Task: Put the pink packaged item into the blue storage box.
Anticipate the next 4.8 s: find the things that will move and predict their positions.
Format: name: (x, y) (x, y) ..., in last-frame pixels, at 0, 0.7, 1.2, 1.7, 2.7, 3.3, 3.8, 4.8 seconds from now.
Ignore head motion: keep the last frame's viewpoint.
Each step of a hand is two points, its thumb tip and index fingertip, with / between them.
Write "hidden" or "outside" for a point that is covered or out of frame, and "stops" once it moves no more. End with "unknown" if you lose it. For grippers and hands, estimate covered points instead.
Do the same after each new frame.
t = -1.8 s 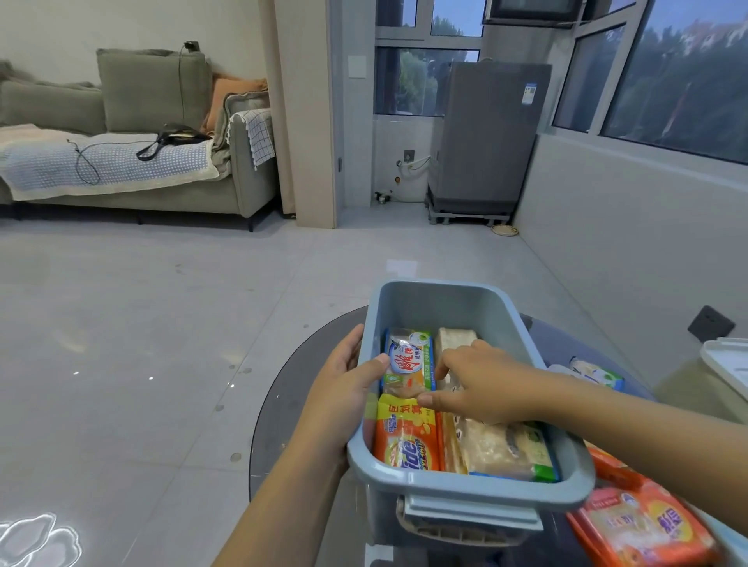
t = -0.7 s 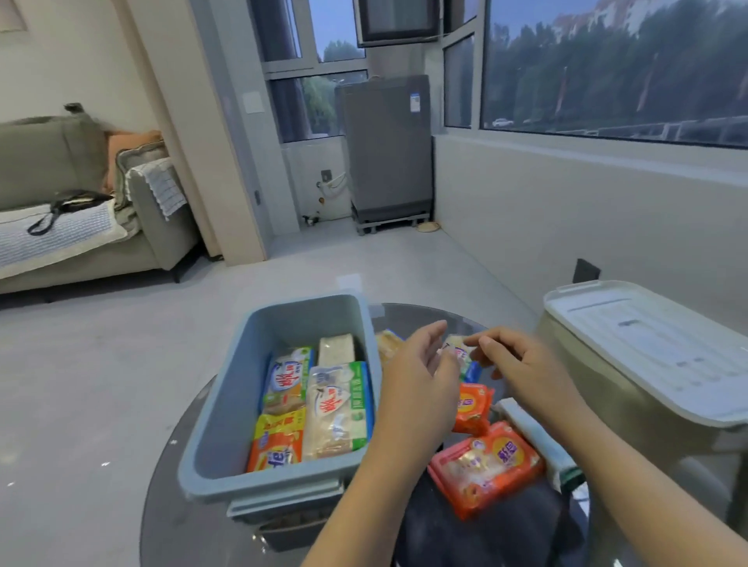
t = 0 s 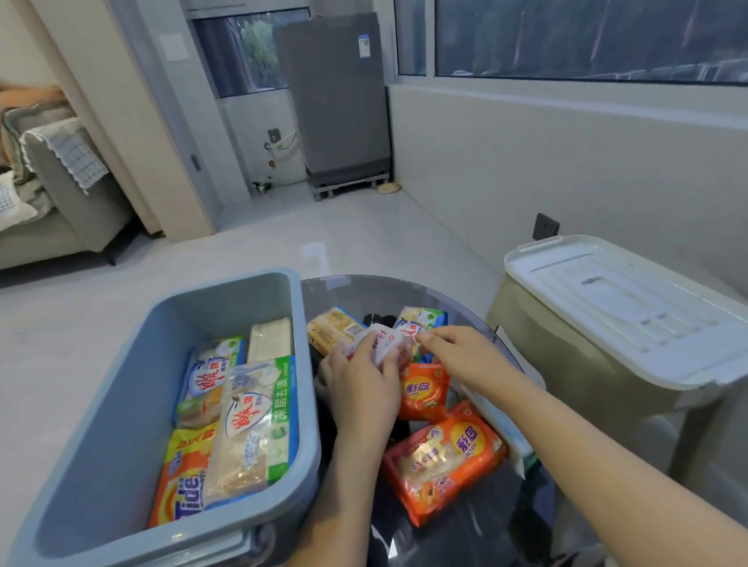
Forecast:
pink-white rose soap pack: (383, 343) (495, 375) (505, 386) (523, 394) (366, 321) (286, 286) (307, 299) (257, 316)
white-green soap pack: (505, 430) (505, 430) (505, 430) (534, 453) (289, 357) (230, 322) (266, 337) hidden
left hand: (391, 347)/(371, 327) (496, 393)/(486, 336) (500, 396)/(468, 344) (530, 404)/(497, 369) (315, 316)/(315, 306) (229, 298)/(238, 314) (258, 317)/(259, 338) (235, 304)/(247, 315)
right hand: (422, 333)/(419, 352) (485, 343)/(479, 356) (527, 379)/(538, 393) (527, 390)/(526, 404) (380, 315)/(358, 336) (287, 276)/(293, 286) (312, 282)/(316, 284) (289, 310)/(282, 287)

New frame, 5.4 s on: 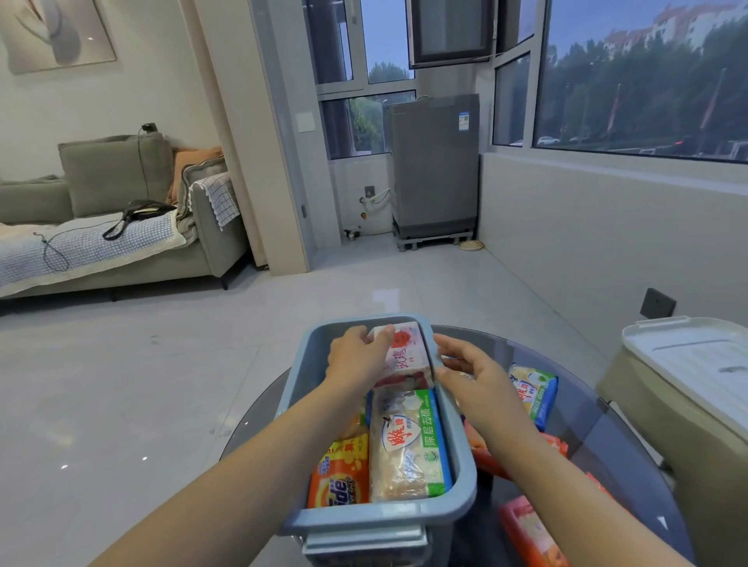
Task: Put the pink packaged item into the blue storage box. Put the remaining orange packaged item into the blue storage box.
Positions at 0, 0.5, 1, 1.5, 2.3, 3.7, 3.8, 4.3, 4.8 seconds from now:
large orange soap pack: (535, 528) (535, 528) (558, 517) (548, 510) (583, 442) (466, 343) (448, 345) (435, 350) (435, 353)
small orange soap pack: (485, 450) (485, 450) (485, 450) (485, 450) (510, 451) (363, 351) (351, 359) (350, 384) (343, 405)
left hand: (390, 320)/(374, 325) (532, 363)/(518, 338) (547, 473)/(523, 448) (526, 481)/(500, 446) (509, 437)/(459, 433) (357, 305)/(348, 304) (347, 314)/(340, 311) (351, 336)/(332, 325) (362, 371)/(348, 341)
right hand: (434, 361)/(430, 331) (550, 390)/(538, 375) (581, 457)/(570, 442) (584, 493)/(586, 479) (609, 443)/(607, 442) (481, 347)/(463, 343) (460, 351)/(448, 343) (446, 350)/(436, 340) (447, 351)/(436, 341)

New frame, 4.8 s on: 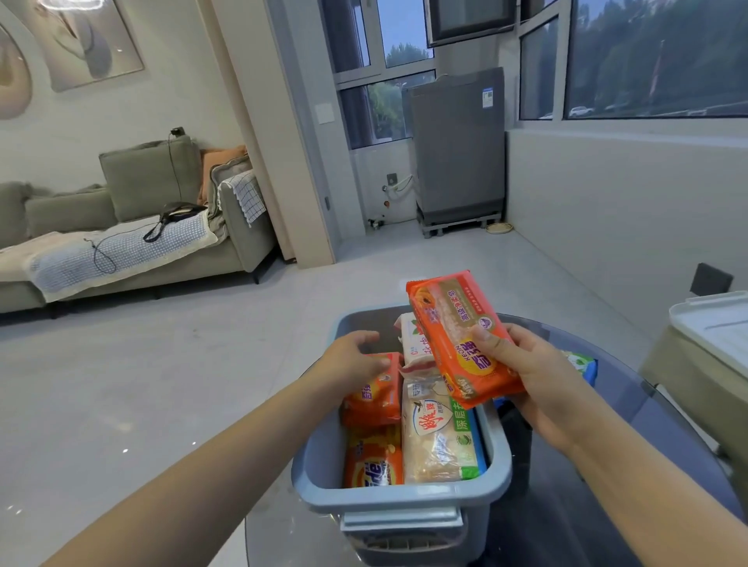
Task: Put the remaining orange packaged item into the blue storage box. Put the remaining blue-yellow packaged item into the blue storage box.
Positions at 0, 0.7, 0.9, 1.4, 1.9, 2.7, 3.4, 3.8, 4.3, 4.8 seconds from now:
large orange soap pack: (464, 338) (464, 339) (464, 343) (446, 343) (367, 332) (367, 362) stops
yellow soap pack with blue edge: (501, 375) (501, 375) (501, 375) (501, 375) (501, 375) (501, 375) (501, 375) (501, 375) (477, 361) (491, 363)
blue-yellow-green soap pack: (580, 368) (580, 368) (580, 368) (580, 368) (580, 368) (580, 368) (580, 368) (580, 368) (562, 382) (606, 412)
left hand: (391, 358)/(376, 329) (401, 400)/(401, 365) (399, 386)/(395, 355) (372, 339)/(381, 334) (357, 333)/(358, 324) (358, 352)/(349, 330) (506, 333)/(493, 306) (568, 356)/(556, 335) (514, 356)/(504, 343) (532, 375)/(526, 379)
right hand: (476, 335)/(465, 325) (477, 339)/(467, 328) (476, 342)/(466, 332) (450, 328)/(457, 332) (367, 331)/(378, 336) (369, 358)/(379, 337) (536, 328)/(528, 312) (600, 357)/(593, 347) (552, 369)/(535, 357) (567, 388)/(569, 387)

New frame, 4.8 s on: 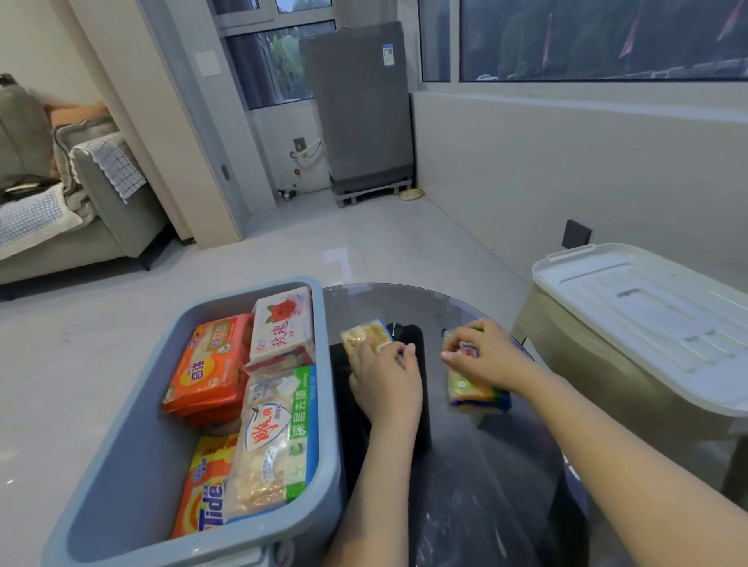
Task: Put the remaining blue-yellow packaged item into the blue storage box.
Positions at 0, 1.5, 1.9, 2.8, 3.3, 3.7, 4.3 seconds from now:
yellow soap pack with blue edge: (367, 341) (365, 418) (150, 434) (197, 463) (191, 472) hidden hidden
blue-yellow-green soap pack: (473, 376) (525, 406) (341, 395) (269, 420) (271, 409) (191, 426) (195, 451)
left hand: (408, 347)/(405, 351) (339, 373)/(391, 361) (161, 390)/(185, 410) (198, 423)/(207, 419) (197, 390)/(203, 391) (118, 398)/(154, 393) (142, 426)/(129, 391)
right hand: (440, 356)/(442, 356) (494, 354)/(487, 316) (306, 351)/(319, 306) (228, 379)/(254, 330) (236, 361)/(251, 329) (163, 386)/(201, 342) (164, 427)/(180, 385)

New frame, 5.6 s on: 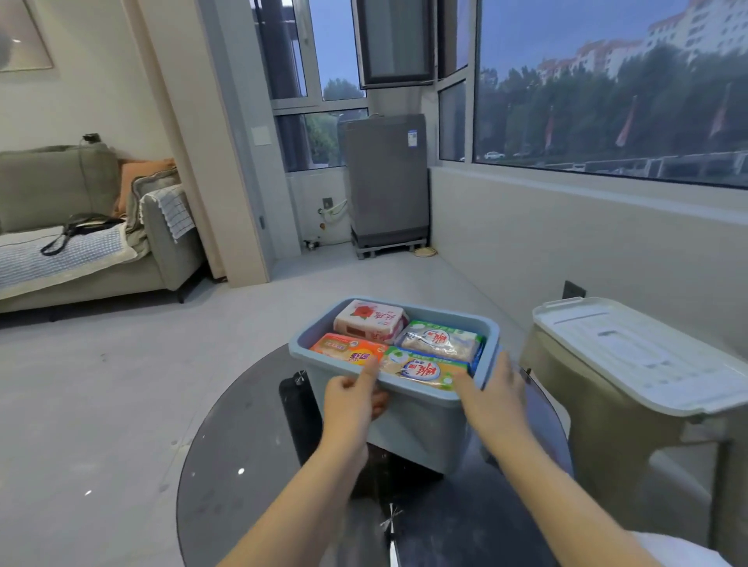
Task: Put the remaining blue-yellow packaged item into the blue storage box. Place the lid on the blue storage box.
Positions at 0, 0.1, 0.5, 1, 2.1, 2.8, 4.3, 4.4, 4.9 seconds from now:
blue plastic storage box: (395, 380) (395, 379) (390, 368) (380, 363) (372, 377) stops
white box lid with handle: (637, 351) (637, 351) (637, 351) (637, 351) (654, 341) (598, 252) (365, 314) (372, 322) (376, 330)
left hand: (373, 354)/(372, 375) (341, 345)/(344, 362) (336, 353)/(334, 359) (339, 355)/(334, 361) (558, 370)/(565, 377) (520, 246)/(496, 230) (281, 325)/(280, 324) (287, 331)/(291, 334) (297, 336)/(292, 338)
right hand: (456, 370)/(492, 346) (455, 371)/(495, 343) (470, 344)/(470, 322) (463, 320)/(460, 308) (621, 369)/(619, 374) (647, 280)/(645, 289) (450, 297)/(452, 283) (455, 302)/(453, 291) (460, 313)/(455, 305)

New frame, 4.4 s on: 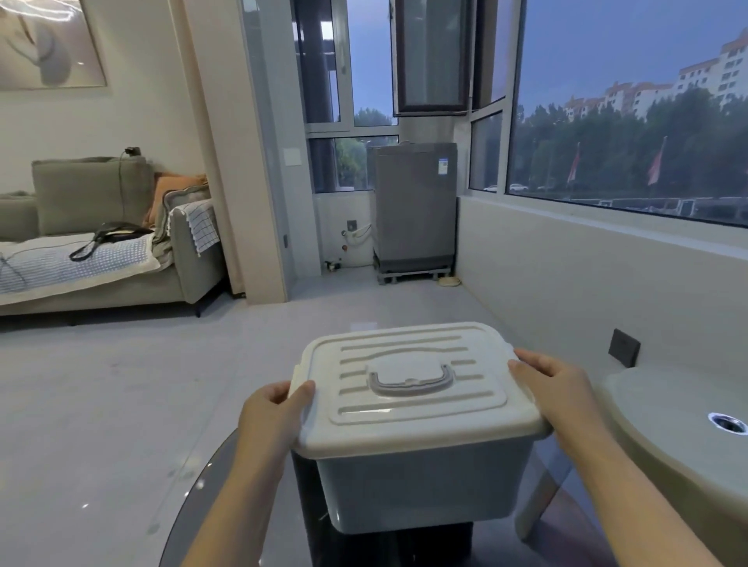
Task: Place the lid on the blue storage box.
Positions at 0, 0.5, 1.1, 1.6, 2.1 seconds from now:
white box lid with handle: (415, 386) (418, 395) (390, 391) stops
left hand: (307, 382)/(310, 385) (318, 388)/(311, 387) (293, 384)/(278, 373) (285, 388)/(287, 399) (281, 385)/(279, 399)
right hand: (513, 362)/(509, 346) (518, 375)/(509, 362) (489, 372)/(479, 360) (486, 373)/(480, 374) (487, 374)/(473, 373)

